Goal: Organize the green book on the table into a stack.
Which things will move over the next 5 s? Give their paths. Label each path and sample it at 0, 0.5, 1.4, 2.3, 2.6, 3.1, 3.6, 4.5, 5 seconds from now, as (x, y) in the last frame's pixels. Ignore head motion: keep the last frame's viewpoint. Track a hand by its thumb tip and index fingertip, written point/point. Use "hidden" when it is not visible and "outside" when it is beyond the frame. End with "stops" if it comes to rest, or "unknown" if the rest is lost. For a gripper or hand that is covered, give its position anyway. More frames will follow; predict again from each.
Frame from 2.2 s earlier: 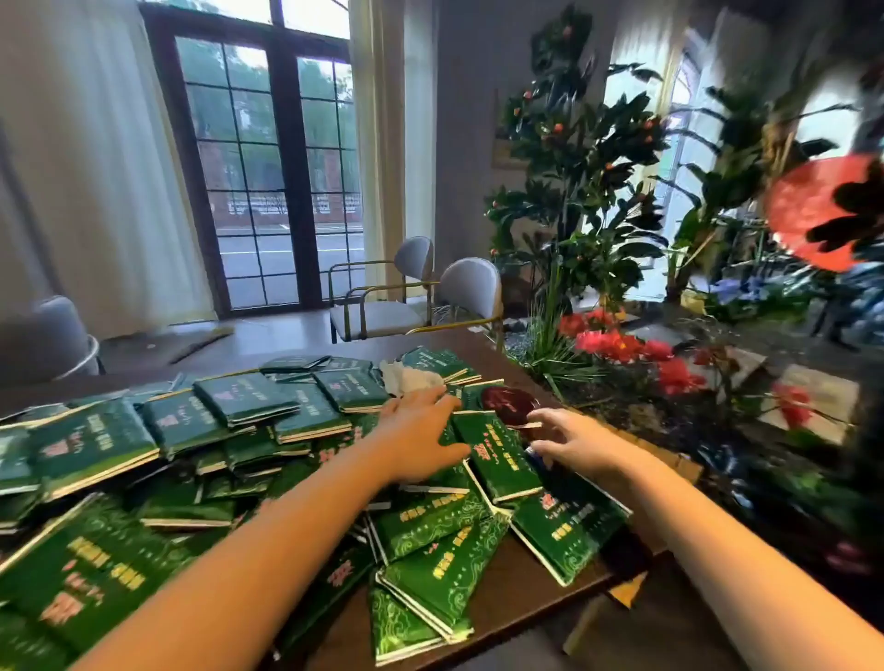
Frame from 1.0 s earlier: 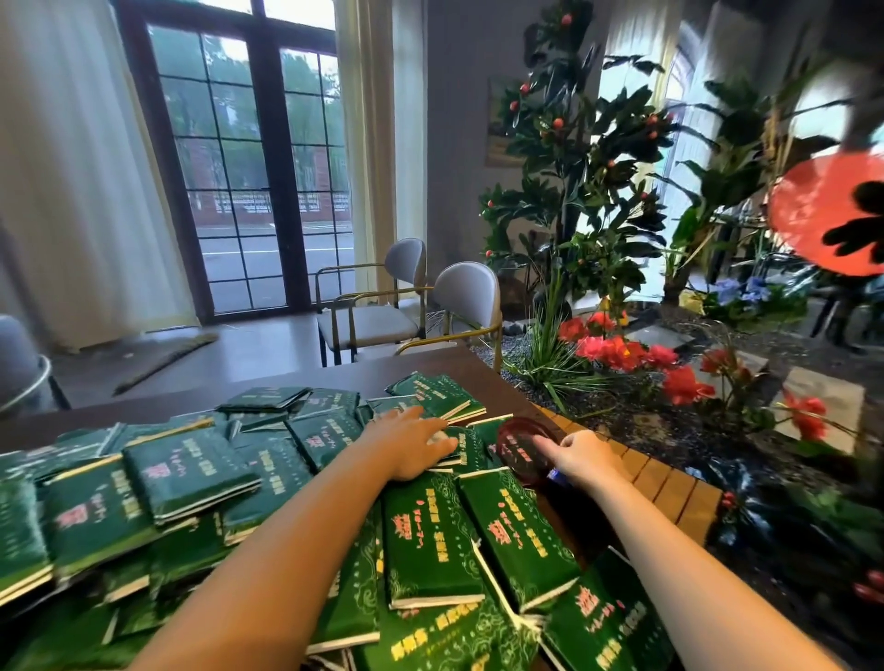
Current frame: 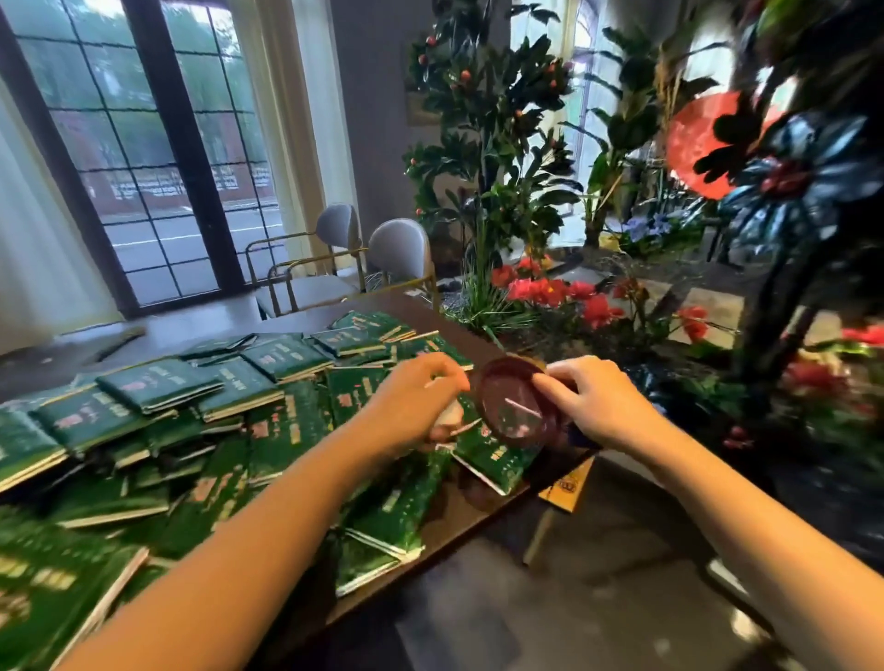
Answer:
crumpled white tissue: (449, 414) outside hidden hidden hidden hidden hidden hidden hidden
dark red round lid: (517, 401) outside outside outside hidden hidden hidden hidden hidden
stack of green booklets: hidden hidden hidden hidden hidden hidden outside (8, 462) outside
left hand: (458, 379)/(465, 395) (646, 654)/outside outside outside/(511, 658) outside/(347, 640) outside outside (10, 441)/outside outside
right hand: (526, 378)/(552, 410) (708, 662)/outside outside (539, 627)/(555, 643) (353, 591)/(360, 608) outside/(9, 538) (0, 443)/(20, 411) (38, 447)/(64, 408) (14, 448)/(72, 414)

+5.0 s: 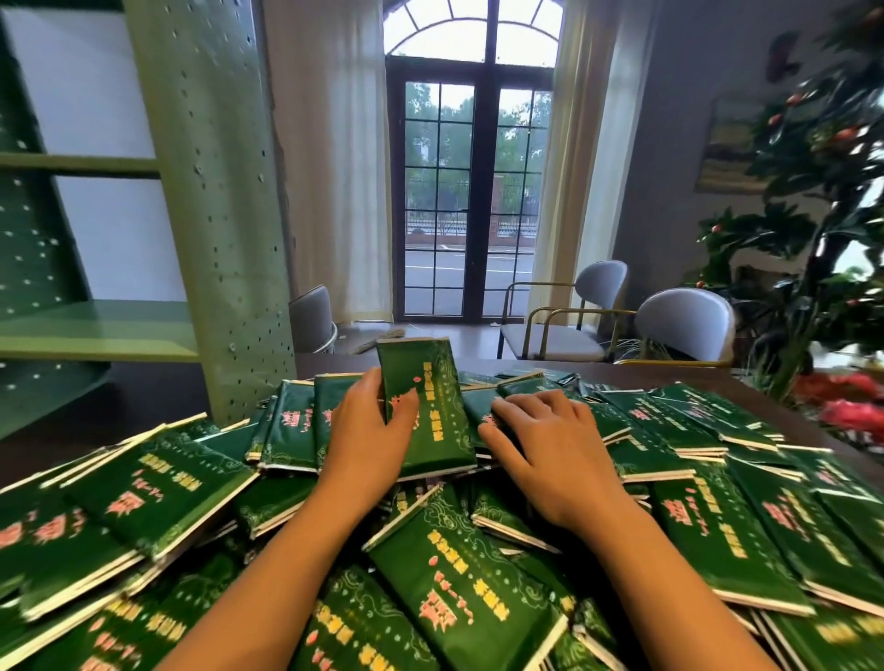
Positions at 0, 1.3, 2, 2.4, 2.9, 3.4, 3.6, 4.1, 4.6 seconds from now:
stack of green booklets: (425, 405) (446, 421) (434, 412) (453, 422) (437, 413) (371, 368) (367, 371) (342, 369) (425, 407)
green booklet: hidden (576, 415) (539, 411) (501, 385) (453, 423) hidden hidden hidden hidden
green booklet: (463, 581) (463, 581) (463, 581) (463, 581) (463, 581) (463, 581) (464, 615) (490, 540) (504, 418)
left hand: (413, 387)/(419, 382) (453, 408)/(473, 394) (436, 401)/(442, 387) (454, 412)/(471, 400) (426, 371)/(474, 391) (364, 366)/(363, 355) (358, 370)/(353, 360) (336, 370)/(328, 357) (429, 394)/(440, 380)
right hand: (487, 427)/(482, 404) (474, 420)/(454, 401) (515, 429)/(526, 392) (528, 383)/(510, 366) (446, 440)/(428, 399) (447, 485)/(475, 485) (423, 560)/(459, 524) (459, 494)/(486, 480) (518, 391)/(527, 341)

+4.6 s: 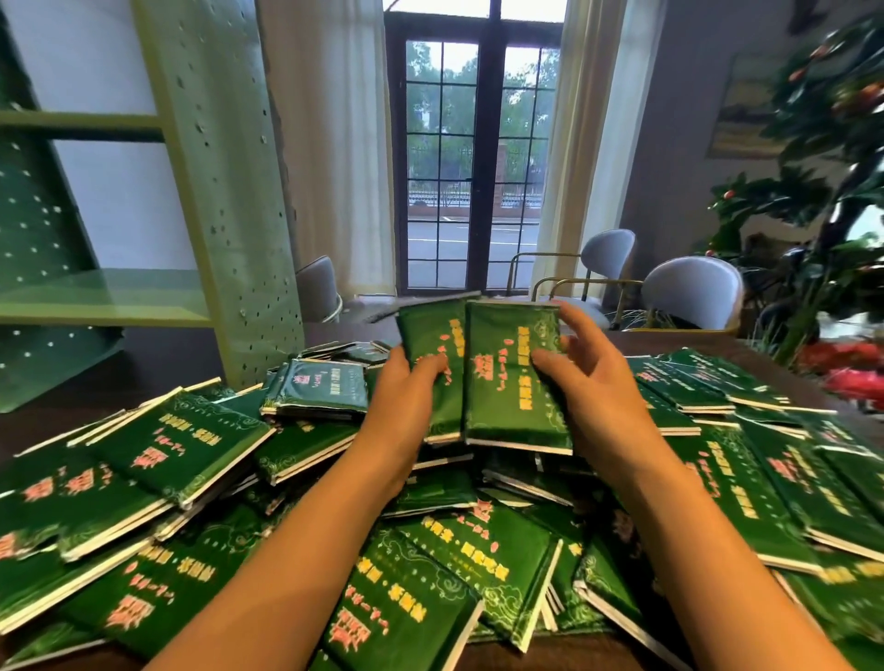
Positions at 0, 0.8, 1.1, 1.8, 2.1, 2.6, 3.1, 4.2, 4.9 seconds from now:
stack of green booklets: (437, 368) (393, 330) (353, 333) (403, 347) (439, 381) (452, 360) (380, 341) (394, 344) (441, 351)
green booklet: (481, 375) (481, 375) (481, 364) (531, 348) (488, 346) hidden hidden hidden hidden
green booklet: hidden hidden hidden hidden hidden hidden (482, 387) (511, 316) hidden
left hand: (440, 355)/(451, 342) (389, 317)/(367, 299) (353, 316)/(342, 316) (404, 330)/(393, 324) (441, 355)/(460, 352) (459, 351)/(458, 336) (387, 323)/(370, 323) (401, 328)/(388, 325) (441, 333)/(452, 334)
right hand: (529, 350)/(538, 302) (504, 359)/(480, 345) (462, 406)/(442, 367) (542, 349)/(542, 294) (498, 366)/(511, 290) (483, 368)/(486, 301) (459, 436)/(466, 368) (545, 336)/(529, 315) (464, 399)/(437, 353)

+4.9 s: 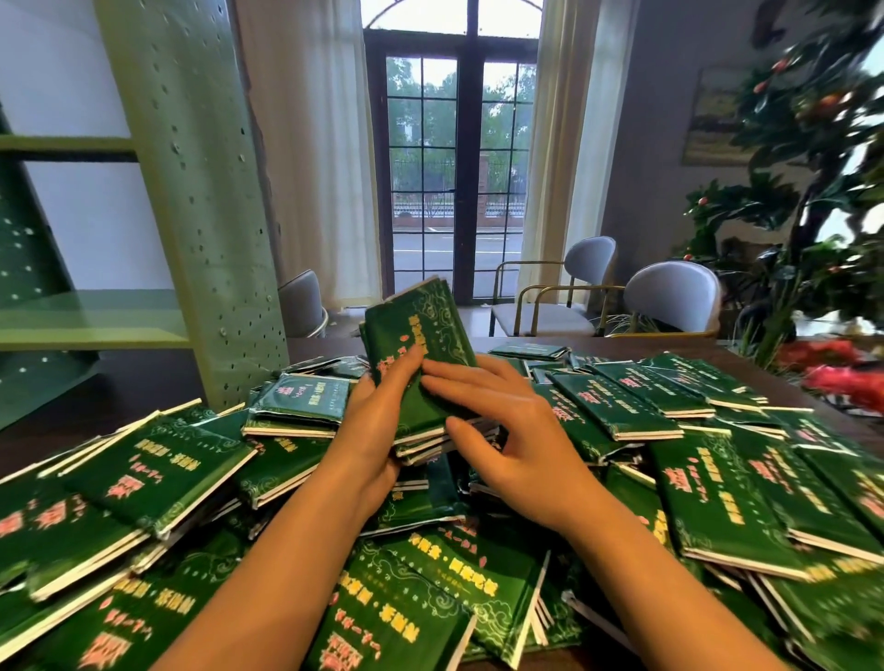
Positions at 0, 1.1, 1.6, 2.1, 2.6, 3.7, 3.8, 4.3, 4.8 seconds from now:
green booklet: hidden (528, 405) (533, 383) (502, 377) (531, 345) hidden hidden hidden hidden
green booklet: hidden hidden hidden hidden hidden hidden hidden (531, 412) (544, 366)
left hand: (422, 347)/(435, 347) (414, 353)/(425, 356) (415, 353)/(425, 352) (419, 353)/(411, 344) (420, 358)/(414, 348) (435, 344)/(415, 331) (429, 350)/(415, 336) (416, 344)/(407, 337) (411, 344)/(397, 335)
right hand: (447, 413)/(419, 368) (523, 382)/(531, 379) (521, 402)/(539, 341) (519, 373)/(516, 341) (551, 350)/(559, 300) (457, 397)/(456, 319) (471, 379)/(462, 315) (526, 402)/(548, 364) (567, 355)/(567, 305)

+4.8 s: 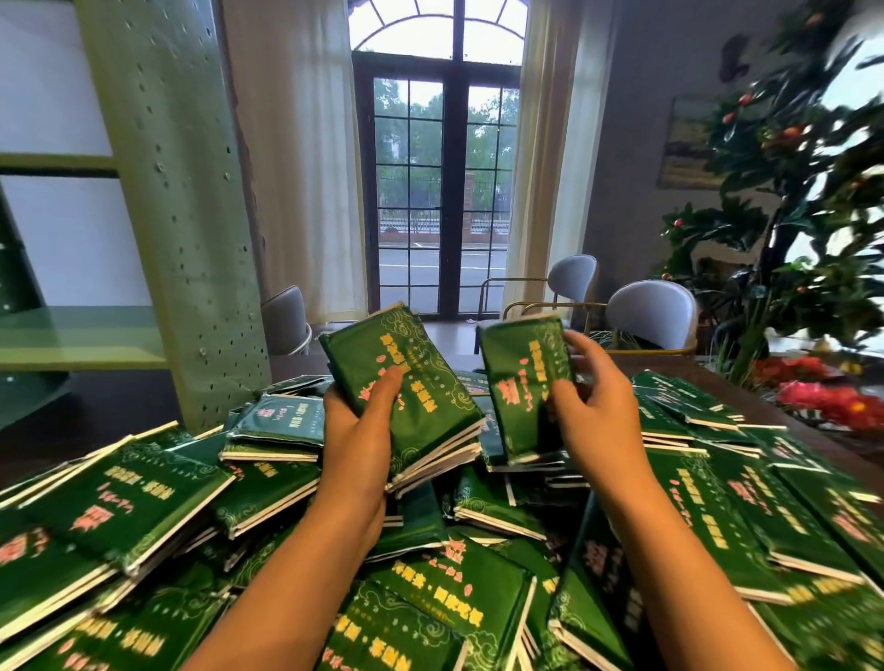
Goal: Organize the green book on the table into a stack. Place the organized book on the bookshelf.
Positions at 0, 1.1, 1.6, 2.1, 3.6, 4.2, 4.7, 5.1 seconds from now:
stack of green booklets: (403, 394) (396, 383) (349, 377) (413, 388) outside outside outside outside
green booklet: hidden (494, 431) (491, 420) (513, 350) hidden hidden hidden hidden
left hand: (397, 366)/(383, 357) (392, 362)/(373, 349) (346, 350)/(331, 354) (417, 361)/(387, 357) outside outside outside outside
right hand: (552, 376)/(551, 327) (495, 372)/(472, 341) (451, 463)/(461, 403) (537, 359)/(521, 337) outside outside outside outside

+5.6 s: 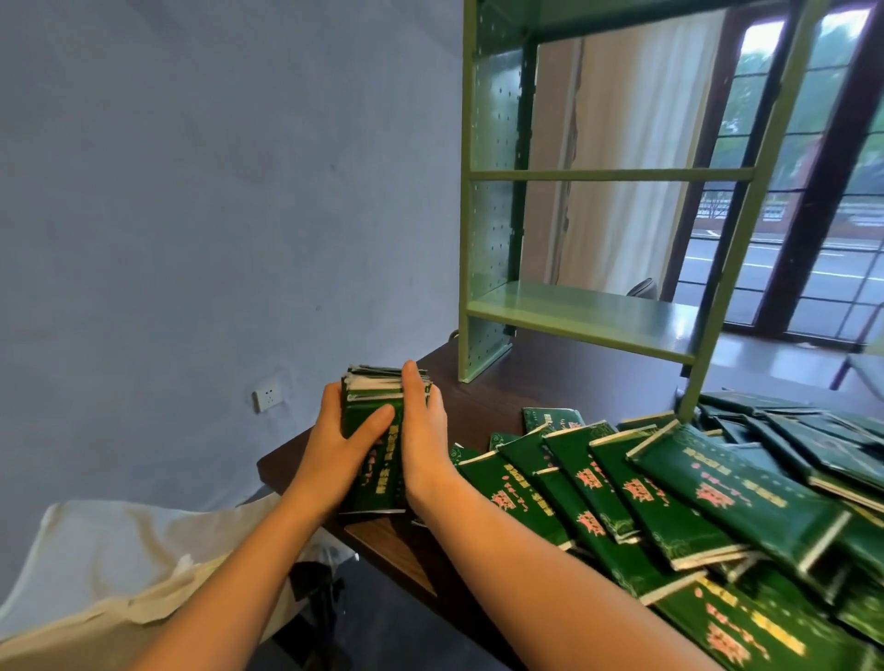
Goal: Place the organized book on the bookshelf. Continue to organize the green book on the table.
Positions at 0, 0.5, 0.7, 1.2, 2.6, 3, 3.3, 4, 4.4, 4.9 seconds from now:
stack of green booklets: (378, 440) (451, 324) (496, 296) (564, 256) (531, 267) stops
green booklet: (736, 495) (736, 495) (736, 495) (736, 495) (736, 495) (736, 495) (736, 495) (736, 495) (814, 510) outside
left hand: (397, 405)/(376, 385) (453, 250)/(486, 279) (506, 222)/(539, 252) (505, 279)/(528, 296) (525, 310)/(521, 309) (535, 303)/(524, 305) (638, 323)/(633, 323) (875, 571)/(733, 440) (874, 542)/(839, 463) outside
right hand: (396, 361)/(389, 383) (447, 299)/(464, 276) (488, 279)/(501, 255) (560, 232)/(557, 252) (548, 239)/(559, 259) (577, 274)/(568, 287) (708, 321)/(681, 313) outside outside outside

